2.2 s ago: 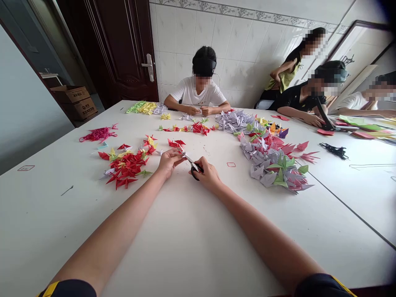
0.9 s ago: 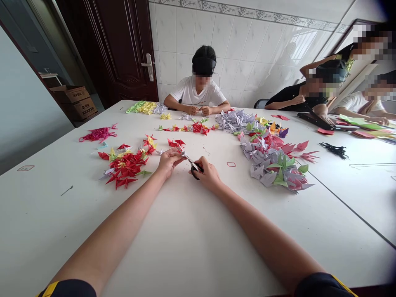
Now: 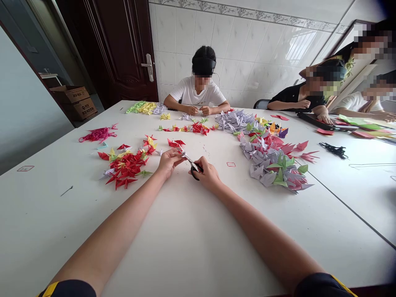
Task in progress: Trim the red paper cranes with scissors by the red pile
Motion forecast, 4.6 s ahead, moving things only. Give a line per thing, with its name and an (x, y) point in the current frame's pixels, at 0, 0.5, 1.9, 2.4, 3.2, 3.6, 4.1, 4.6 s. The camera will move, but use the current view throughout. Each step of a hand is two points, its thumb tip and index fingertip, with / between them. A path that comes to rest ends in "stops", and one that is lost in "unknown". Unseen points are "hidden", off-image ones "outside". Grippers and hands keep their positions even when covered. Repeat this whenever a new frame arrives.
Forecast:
small pale lavender paper crane: (183, 153) (178, 149) (176, 149) (176, 149) (176, 149) (175, 150) stops
left hand: (185, 156)/(182, 150) (177, 150)/(173, 148) (175, 152)/(172, 148) (175, 153)/(172, 148) (176, 151)/(173, 148) (176, 151)/(173, 149) stops
right hand: (191, 171)/(196, 167) (194, 169)/(198, 164) (197, 173)/(195, 167) (197, 172)/(195, 167) (200, 171)/(196, 166) (200, 171)/(196, 166) (200, 171)/(195, 167) (197, 173)/(193, 168)

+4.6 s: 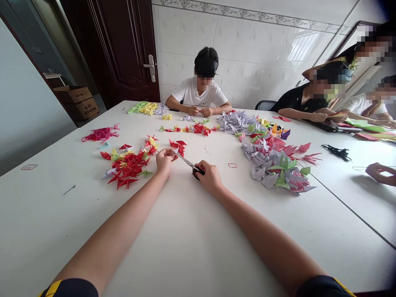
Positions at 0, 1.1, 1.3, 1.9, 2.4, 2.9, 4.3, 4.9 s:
black-handled scissors: (193, 166) (196, 163) (196, 164) (195, 165) (194, 166) (196, 164) (201, 161) (196, 164)
small pale lavender paper crane: (175, 152) (170, 153) (170, 153) (170, 152) (171, 152) (164, 153) (179, 156) (169, 153)
left hand: (176, 153)/(173, 151) (175, 153)/(175, 148) (175, 153)/(175, 148) (173, 156)/(173, 147) (174, 157)/(173, 147) (164, 148)/(165, 148) (178, 158)/(182, 153) (172, 158)/(171, 148)
right hand: (198, 174)/(195, 169) (198, 170)/(198, 166) (198, 171)/(197, 167) (197, 172)/(197, 168) (197, 173)/(196, 169) (198, 170)/(198, 166) (200, 167)/(204, 165) (198, 172)/(199, 168)

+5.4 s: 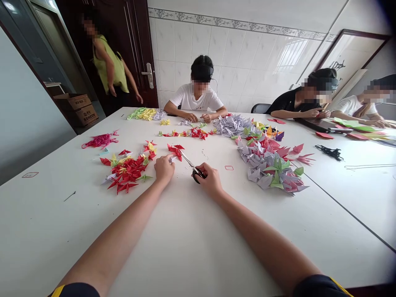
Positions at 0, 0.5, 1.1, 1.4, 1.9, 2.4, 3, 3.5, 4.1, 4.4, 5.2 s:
left hand: (172, 163)/(173, 156) (172, 160)/(176, 158) (176, 152)/(176, 155) (178, 155)/(176, 155) stops

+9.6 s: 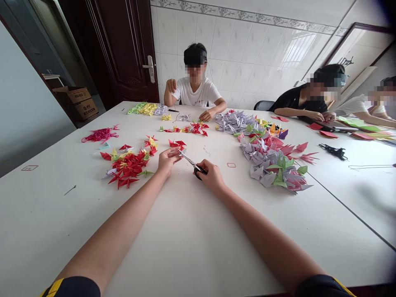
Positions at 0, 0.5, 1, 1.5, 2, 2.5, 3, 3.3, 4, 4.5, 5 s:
left hand: (183, 155)/(180, 148) (184, 155)/(179, 146) (185, 157)/(181, 146) (186, 157)/(182, 146) (188, 158)/(183, 146) (187, 158)/(183, 147) (188, 159)/(185, 147) (186, 158)/(183, 147) (177, 151)/(172, 145) stops

